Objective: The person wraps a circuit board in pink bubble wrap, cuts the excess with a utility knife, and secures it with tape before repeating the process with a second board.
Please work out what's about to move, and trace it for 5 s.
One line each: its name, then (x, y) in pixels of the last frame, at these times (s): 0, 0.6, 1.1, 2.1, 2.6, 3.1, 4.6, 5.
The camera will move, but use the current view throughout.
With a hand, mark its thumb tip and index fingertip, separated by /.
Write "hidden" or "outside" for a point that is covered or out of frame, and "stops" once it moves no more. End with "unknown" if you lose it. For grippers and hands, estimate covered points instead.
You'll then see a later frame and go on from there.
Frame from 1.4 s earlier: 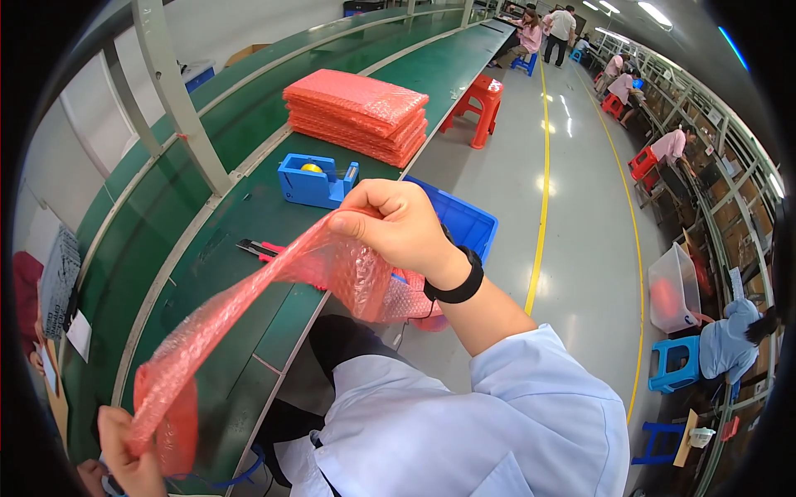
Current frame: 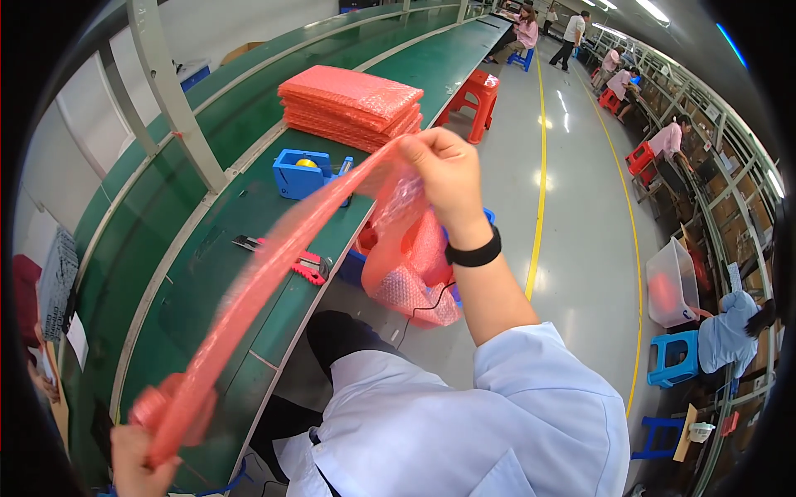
pink bubble wrap strip: (280, 255) (260, 252) (324, 322) (268, 277) (188, 311) (171, 281) (195, 332) (213, 324)
left hand: (141, 446)/(137, 445) (123, 422)/(110, 398) outside/(193, 472) (144, 425)/(141, 428) (106, 408)/(102, 408) (89, 388)/(86, 389) (71, 370)/(54, 331) (136, 320)/(119, 298)
right hand: (391, 151)/(394, 152) (416, 150)/(414, 155) (434, 139)/(431, 147) (450, 135)/(448, 138) (457, 124)/(456, 133) (465, 108)/(465, 116) (385, 323)/(386, 314) (310, 366)/(281, 341)

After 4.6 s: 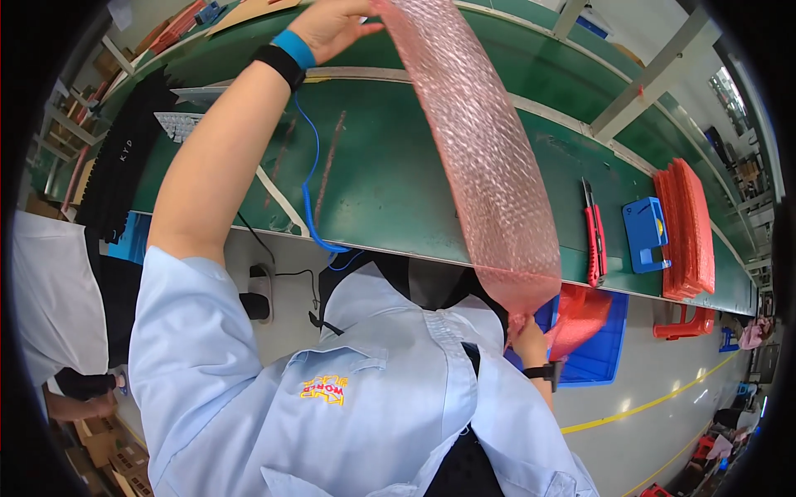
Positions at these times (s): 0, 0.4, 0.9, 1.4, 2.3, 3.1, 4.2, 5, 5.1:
pink bubble wrap strip: (479, 155) (494, 173) (457, 208) (459, 199) (457, 165) (463, 164) (464, 171) (483, 142) (486, 142)
white printed circuit board: (178, 125) (178, 125) (178, 125) (178, 125) (178, 125) (266, 41) (462, 157) (487, 132) (491, 132)
left hand: (373, 8)/outside (462, 85)/(465, 57) (486, 160)/(501, 117) (470, 269)/(490, 234) (398, 181)/(375, 140) (288, 149)/(251, 100) (471, 253)/(482, 210) (477, 248)/(490, 217) (476, 248)/(490, 219)
right hand: (516, 325)/(522, 322) (524, 296)/(541, 262) (450, 283)/(459, 245) (455, 164)/(451, 141) (467, 229)/(477, 197) (460, 232)/(473, 200) (554, 178)/(556, 159) (504, 44)/(495, 47) (506, 38)/(497, 42)

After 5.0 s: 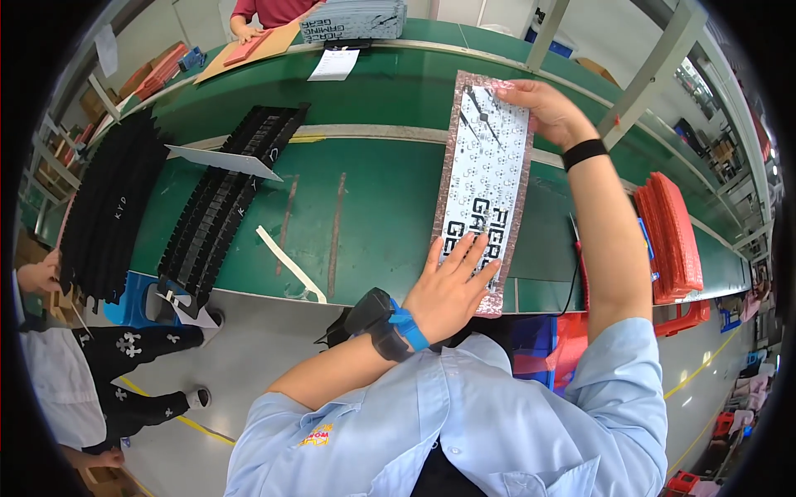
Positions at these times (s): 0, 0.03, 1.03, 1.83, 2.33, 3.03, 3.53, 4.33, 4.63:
pink bubble wrap strip: (483, 193) (487, 193) (464, 224) (462, 222) (457, 222) (457, 218) (491, 217) (466, 231) (459, 226)
white printed circuit board: (226, 162) (226, 162) (226, 162) (226, 162) (230, 157) (203, 132) (449, 196) (463, 220) (457, 218)
left hand: (484, 292)/(494, 263) (484, 293)/(494, 264) (474, 314)/(479, 284) (436, 302)/(436, 285) (236, 136)/(234, 149) (194, 119)/(199, 126) (429, 195)/(438, 199) (453, 247)/(448, 217) (465, 300)/(481, 274)
right hand: (496, 92)/(486, 95) (498, 88)/(488, 90) (508, 188)/(495, 169) (468, 303)/(472, 283) (468, 295)/(472, 281) (465, 296)/(471, 281) (470, 298)/(476, 290) (492, 302)/(504, 304) (511, 169)/(515, 167)

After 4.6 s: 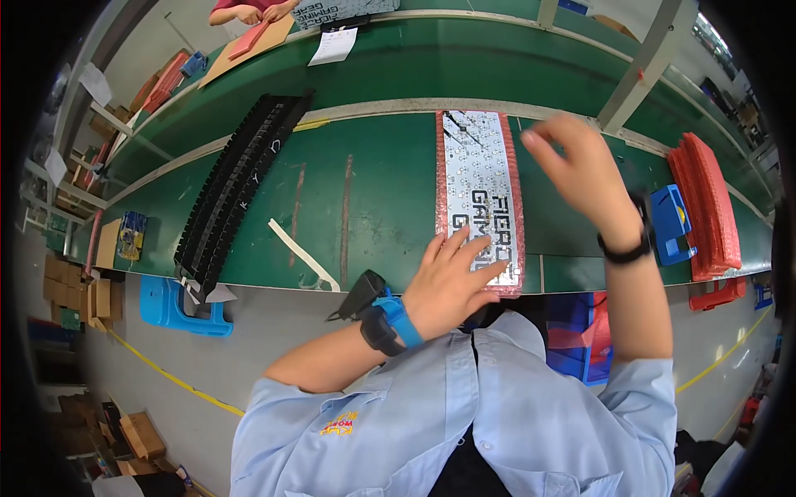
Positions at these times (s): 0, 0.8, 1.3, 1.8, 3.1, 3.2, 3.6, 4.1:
pink bubble wrap strip: (480, 205) (487, 203) (511, 178) (488, 209) (459, 200) (458, 194) (449, 187) (457, 189)
white printed circuit board: (478, 196) (483, 197) (506, 173) (555, 74) (466, 176) (463, 173) (445, 174) (450, 175)
left hand: (488, 285)/(505, 257) (490, 285)/(504, 269) (497, 294)/(508, 276) (500, 301)/(507, 277) (439, 295)/(424, 298) (440, 293)/(427, 297) (434, 290)/(427, 283) (444, 260)/(441, 234)
right hand: (532, 140)/(537, 138) (466, 121)/(470, 113) (494, 90)/(508, 80) outside (468, 229)/(458, 207) (450, 237)/(442, 211) (442, 263)/(441, 230) (481, 263)/(488, 227)

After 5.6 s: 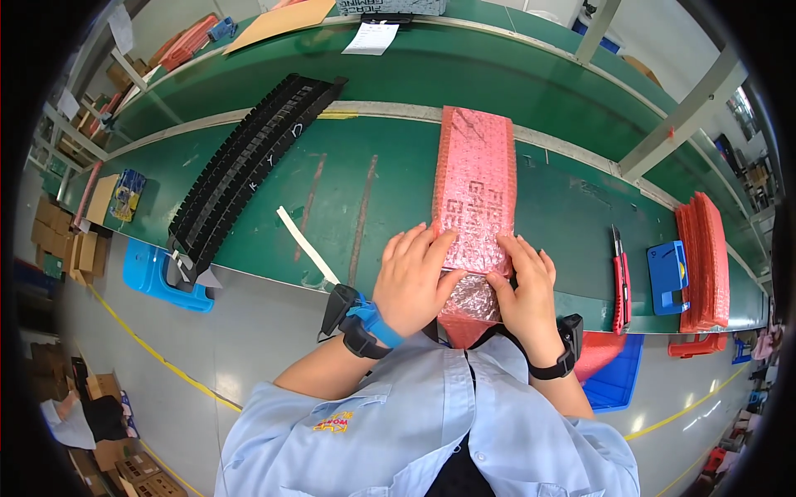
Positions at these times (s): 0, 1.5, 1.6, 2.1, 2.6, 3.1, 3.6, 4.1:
pink bubble wrap strip: (475, 205) (468, 188) stops
white printed circuit board: (476, 189) (468, 165) stops
black slotted board rack: (246, 165) (246, 165) (246, 165) (240, 151) (212, 137) (269, 80) stops
left hand: (460, 272)/(451, 230) (453, 260)/(459, 228) (454, 264)/(460, 230) (235, 214)/(212, 187) (223, 169)/(199, 166) (280, 93)/(250, 83) (274, 114)/(252, 107) (272, 112)/(251, 107)
right hand: (493, 278)/(503, 237) (477, 252)/(472, 229) (474, 251)/(470, 231) (480, 245)/(480, 228) (482, 246)/(481, 228) (479, 248)/(479, 229) stops

